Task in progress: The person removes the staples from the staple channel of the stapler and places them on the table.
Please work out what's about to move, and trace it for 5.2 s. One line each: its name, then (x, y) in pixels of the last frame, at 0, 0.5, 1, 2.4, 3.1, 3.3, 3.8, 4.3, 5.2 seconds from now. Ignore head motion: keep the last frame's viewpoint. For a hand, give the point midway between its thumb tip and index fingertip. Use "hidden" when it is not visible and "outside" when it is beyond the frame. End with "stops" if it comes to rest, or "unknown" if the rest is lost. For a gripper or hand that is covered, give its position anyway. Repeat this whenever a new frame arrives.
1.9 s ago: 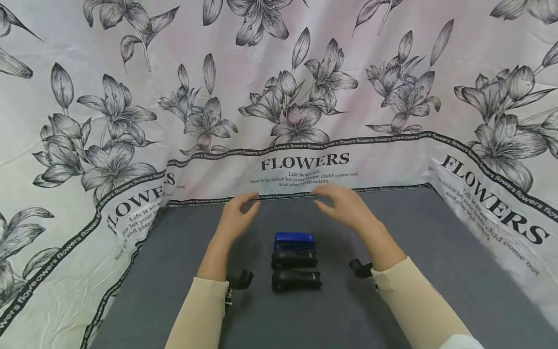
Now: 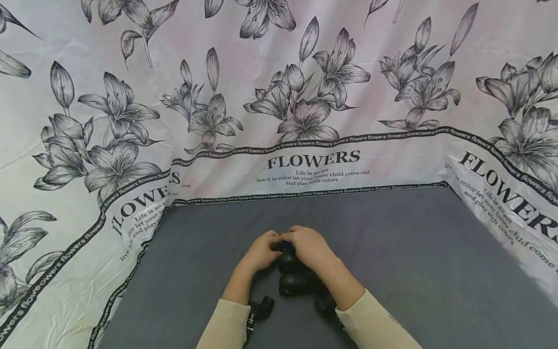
blue stapler: (289, 246) (296, 243) (310, 247) (318, 245) (318, 244) (318, 244) (311, 247) (305, 248) (303, 248)
right hand: (292, 239) (296, 230) (317, 222) (352, 234) (347, 226) (339, 224) (318, 233) (312, 244) (307, 239)

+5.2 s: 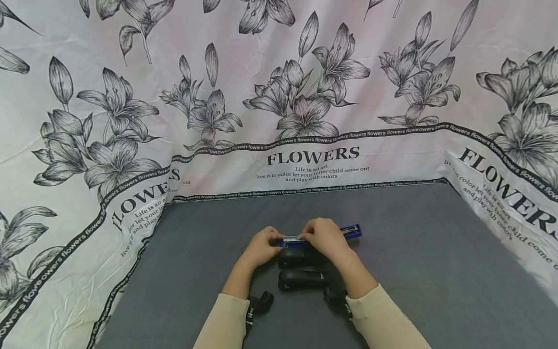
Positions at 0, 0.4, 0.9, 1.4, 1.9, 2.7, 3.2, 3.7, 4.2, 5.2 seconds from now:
blue stapler: (302, 243) (302, 243) (303, 244) (305, 244) (312, 242) (316, 241) stops
silver staple strip: (302, 238) (302, 237) (302, 237) (302, 236) (307, 230) (324, 216) (340, 212) (355, 208) (368, 212) (373, 236)
right hand: (306, 236) (305, 234) (307, 236) (309, 234) (315, 229) (333, 214) (349, 209) (363, 208) (376, 211) (380, 236)

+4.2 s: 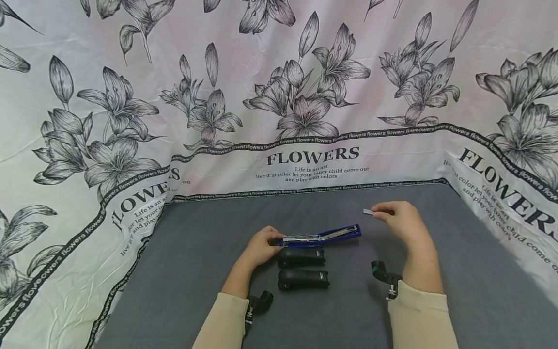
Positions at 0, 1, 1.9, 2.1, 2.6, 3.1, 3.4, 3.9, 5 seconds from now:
blue stapler: (317, 239) (317, 240) (317, 240) (317, 239) (317, 239) (317, 240) (317, 239) (315, 241) (293, 244)
silver staple strip: (368, 212) (372, 236) stops
right hand: (376, 211) (379, 236) (378, 234) (380, 227) (374, 212) (357, 207) (343, 211) (318, 222) (300, 242)

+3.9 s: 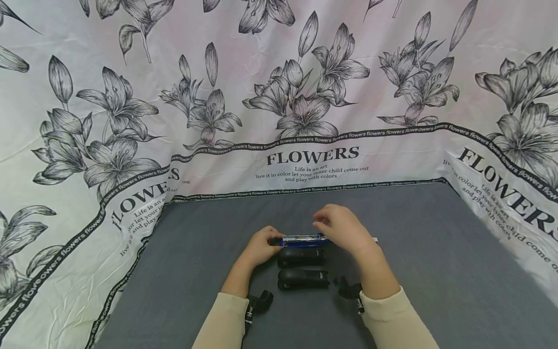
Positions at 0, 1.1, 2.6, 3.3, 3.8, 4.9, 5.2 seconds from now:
blue stapler: (315, 240) (293, 244) (290, 243) (309, 242) (315, 241) stops
silver staple strip: (290, 238) (290, 238) (289, 237) (300, 221) (318, 211) (364, 204) (375, 206)
right hand: (318, 222) (300, 241) (296, 233) (309, 218) (328, 208) (374, 203) (385, 205)

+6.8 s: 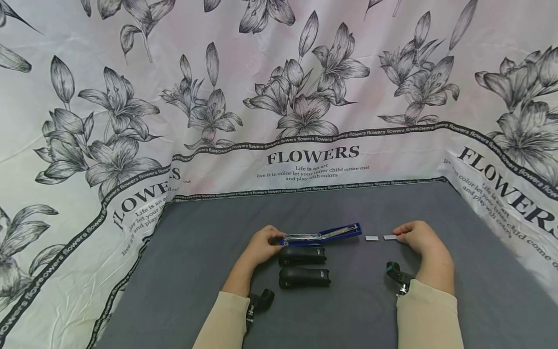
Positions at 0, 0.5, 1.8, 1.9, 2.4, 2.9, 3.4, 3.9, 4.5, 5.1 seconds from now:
blue stapler: (318, 238) (304, 236) stops
black stapler: (303, 256) (303, 256) (291, 256) (287, 259) (284, 260) (290, 256) (306, 256) (317, 256) stops
left hand: (289, 241) (280, 247) (289, 259) stops
right hand: (398, 234) (400, 226) (291, 241) (286, 247) (284, 256) (289, 248) (314, 236) (340, 234) (358, 245) (354, 239)

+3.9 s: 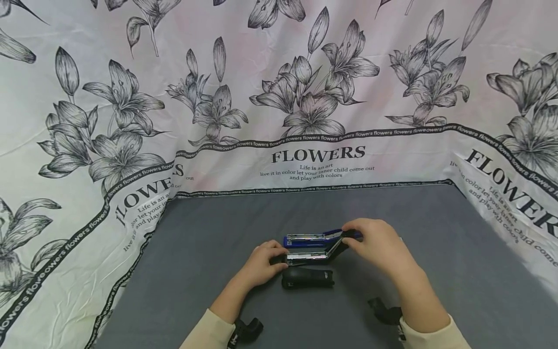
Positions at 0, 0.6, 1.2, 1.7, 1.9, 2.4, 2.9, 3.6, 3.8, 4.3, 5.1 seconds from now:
black stapler: (321, 257) (324, 257) (325, 258) (320, 258) (315, 260) (307, 261) (306, 261) (304, 262) (304, 262) (314, 260) (324, 258)
silver staple strip: (306, 256) (306, 256) (306, 256) (306, 256) (306, 256) (306, 256) (305, 256) (303, 254) (303, 254) (309, 247) (342, 228)
right hand: (346, 235) (364, 247) (360, 241) (335, 245) (325, 249) (316, 256) (315, 258) (309, 251) (309, 253) (316, 245) (350, 228)

